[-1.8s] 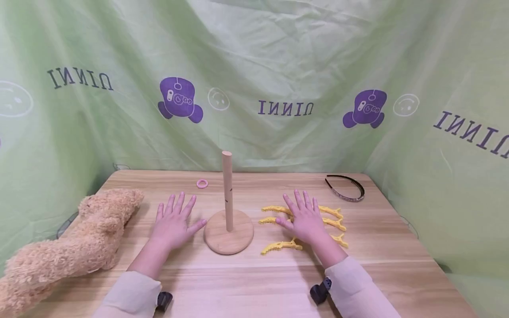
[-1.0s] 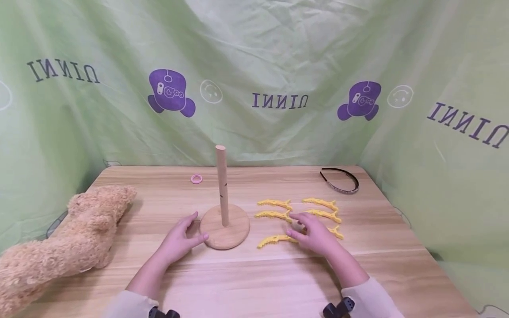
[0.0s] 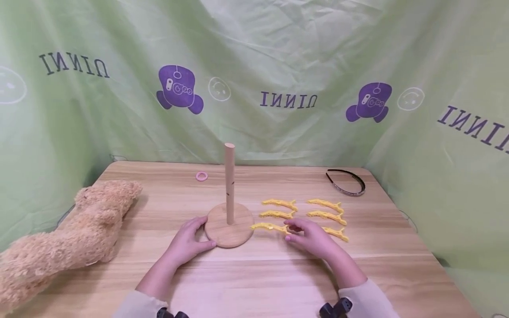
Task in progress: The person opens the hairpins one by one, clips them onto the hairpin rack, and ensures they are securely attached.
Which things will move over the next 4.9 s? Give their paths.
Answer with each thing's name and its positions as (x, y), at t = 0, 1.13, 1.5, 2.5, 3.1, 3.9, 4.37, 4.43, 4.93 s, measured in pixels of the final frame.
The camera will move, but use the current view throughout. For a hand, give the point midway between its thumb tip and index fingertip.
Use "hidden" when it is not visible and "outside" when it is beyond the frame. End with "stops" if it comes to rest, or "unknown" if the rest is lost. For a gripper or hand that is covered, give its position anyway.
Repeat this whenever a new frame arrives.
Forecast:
yellow hair clip: (271, 227) (235, 214) stops
yellow hair clip: (278, 214) (278, 214) (278, 214) (278, 214) (277, 214) (263, 204) (253, 203) (249, 204) (236, 206)
right hand: (285, 231) (247, 217) (246, 217) (287, 216) (291, 219) (279, 209) (265, 208) (262, 208) (251, 210)

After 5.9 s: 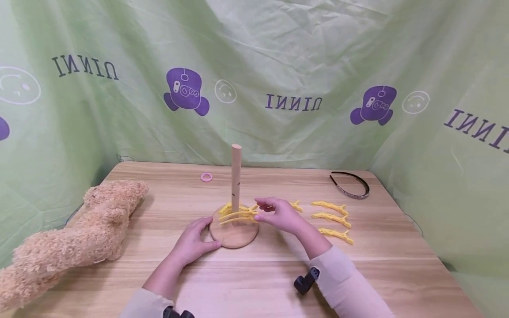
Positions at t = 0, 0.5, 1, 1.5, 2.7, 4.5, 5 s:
yellow hair clip: (293, 205) (293, 205) (293, 205) (284, 204) (263, 198) (240, 206) (240, 206)
right hand: (256, 209) (283, 200) (294, 205) (294, 207) (277, 204) (255, 206) (292, 212)

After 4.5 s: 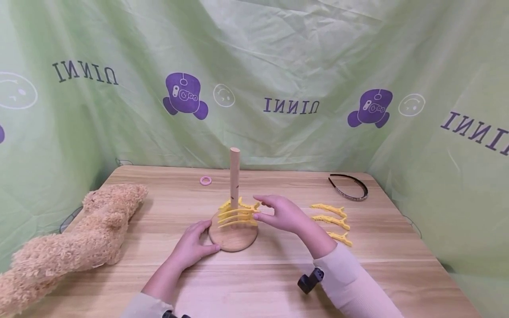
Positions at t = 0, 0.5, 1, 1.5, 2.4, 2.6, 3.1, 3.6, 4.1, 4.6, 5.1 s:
yellow hair clip: (335, 236) (335, 236) (335, 236) (333, 235) (319, 225) (307, 217) (273, 201) (243, 198) (239, 200) stops
right hand: (254, 208) (291, 214) (333, 228) (344, 240) (331, 233) (321, 224) (290, 207) (260, 203) (252, 204) (252, 203) (272, 201)

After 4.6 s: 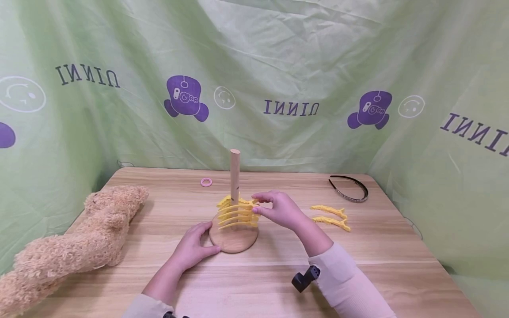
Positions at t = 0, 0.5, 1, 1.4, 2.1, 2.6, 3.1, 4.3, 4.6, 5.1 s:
yellow hair clip: (331, 221) (331, 221) (331, 221) (331, 221) (331, 221) (329, 223) (315, 209) (243, 193) (240, 194) (238, 196)
right hand: (252, 204) (272, 202) (313, 206) (333, 216) (342, 226) (341, 231) (327, 217) (259, 197) (254, 198) (252, 200)

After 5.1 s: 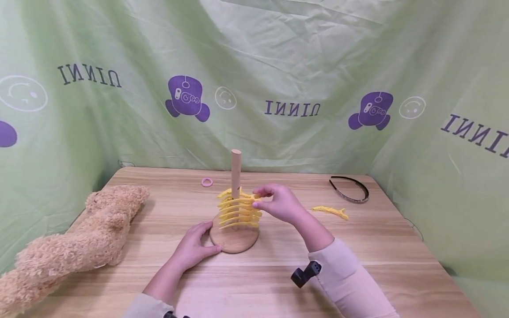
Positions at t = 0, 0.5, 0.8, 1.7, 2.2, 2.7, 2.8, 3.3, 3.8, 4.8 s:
yellow hair clip: (330, 210) (330, 210) (330, 210) (330, 210) (330, 210) (327, 209) (325, 209) (315, 201) (294, 186) hidden
right hand: (253, 201) (254, 199) (272, 196) (336, 207) (343, 212) (340, 215) (339, 215) (328, 208) (310, 196) unknown

